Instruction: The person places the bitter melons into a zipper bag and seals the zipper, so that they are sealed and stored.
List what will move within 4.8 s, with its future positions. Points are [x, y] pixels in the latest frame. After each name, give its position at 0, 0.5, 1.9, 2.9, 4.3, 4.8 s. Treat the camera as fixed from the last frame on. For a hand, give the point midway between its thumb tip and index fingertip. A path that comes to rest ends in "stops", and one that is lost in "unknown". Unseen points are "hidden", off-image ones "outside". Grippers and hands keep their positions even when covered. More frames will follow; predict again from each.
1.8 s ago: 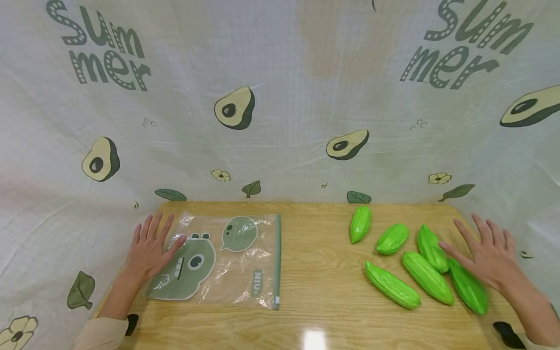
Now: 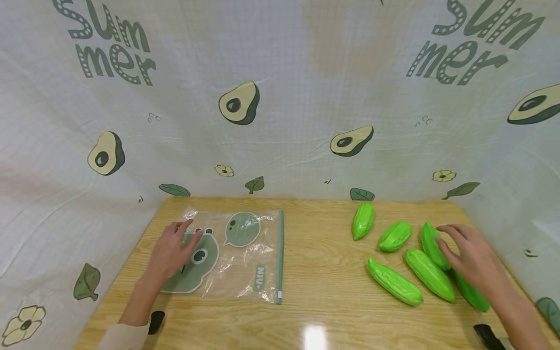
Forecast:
left hand: [194, 229] [204, 229] [232, 228] [249, 229] [275, 239] [283, 248]
right hand: [445, 237] [432, 238] [391, 236] [361, 236] [329, 240] [321, 241]

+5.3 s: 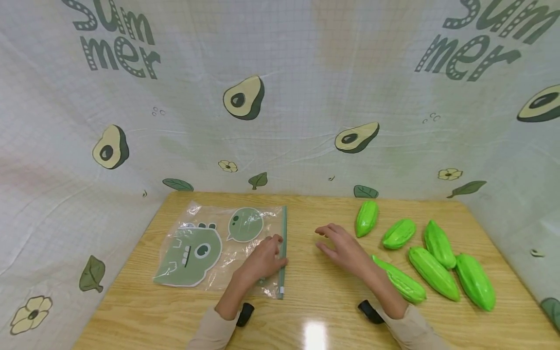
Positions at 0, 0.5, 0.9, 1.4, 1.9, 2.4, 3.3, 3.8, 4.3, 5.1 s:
clear zipper bag with green cartoon print: [226, 250] [228, 250] [232, 248] [236, 246] [238, 247] [241, 245] stops
right hand: [319, 241] [311, 244] [306, 244] [300, 246] [297, 249] [299, 248] [302, 249] [306, 250] [306, 249] [320, 249]

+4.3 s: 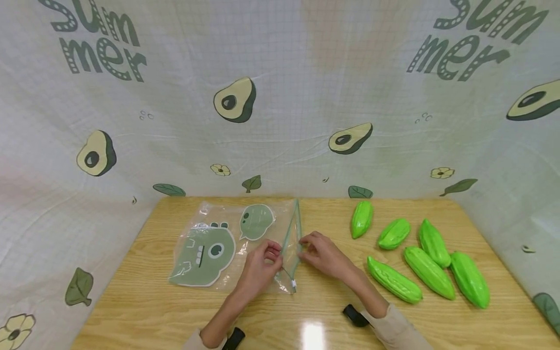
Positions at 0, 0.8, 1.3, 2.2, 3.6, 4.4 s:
right hand: [302, 252] [316, 252] [327, 253] [350, 256] [372, 264] [373, 260]

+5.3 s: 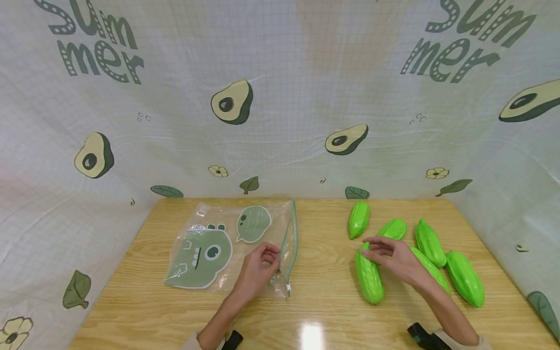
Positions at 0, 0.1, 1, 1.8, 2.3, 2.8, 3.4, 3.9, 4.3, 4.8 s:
long green bitter melon: [369, 275] [367, 274] [350, 254] [331, 240] [322, 234] [315, 231] [305, 230] [301, 231] [297, 234] [294, 238]
right hand: [369, 249] [368, 247] [361, 230] [349, 220] [341, 217] [333, 215] [324, 215] [317, 218] [313, 221] [312, 226]

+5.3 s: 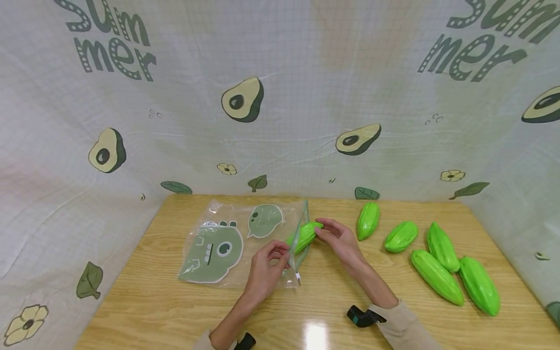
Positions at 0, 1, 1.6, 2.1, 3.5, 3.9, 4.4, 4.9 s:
long green bitter melon: [302, 238] [293, 238] [287, 239] [282, 240] [271, 245] [268, 247] [266, 248] [264, 248]
right hand: [319, 227] [309, 233] [305, 234] [303, 236] [292, 241] [291, 243] [289, 245] [291, 249]

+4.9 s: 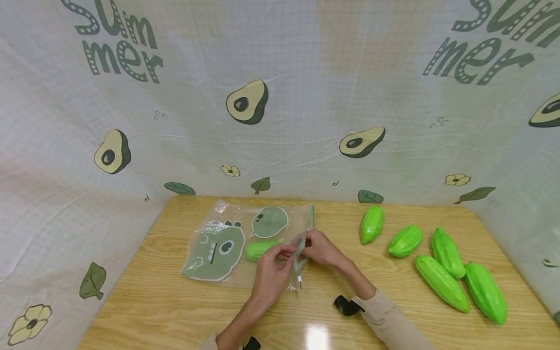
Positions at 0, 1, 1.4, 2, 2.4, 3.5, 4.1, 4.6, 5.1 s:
right hand: [294, 252] [308, 239] [318, 237] [337, 229] [348, 226] [368, 230] stops

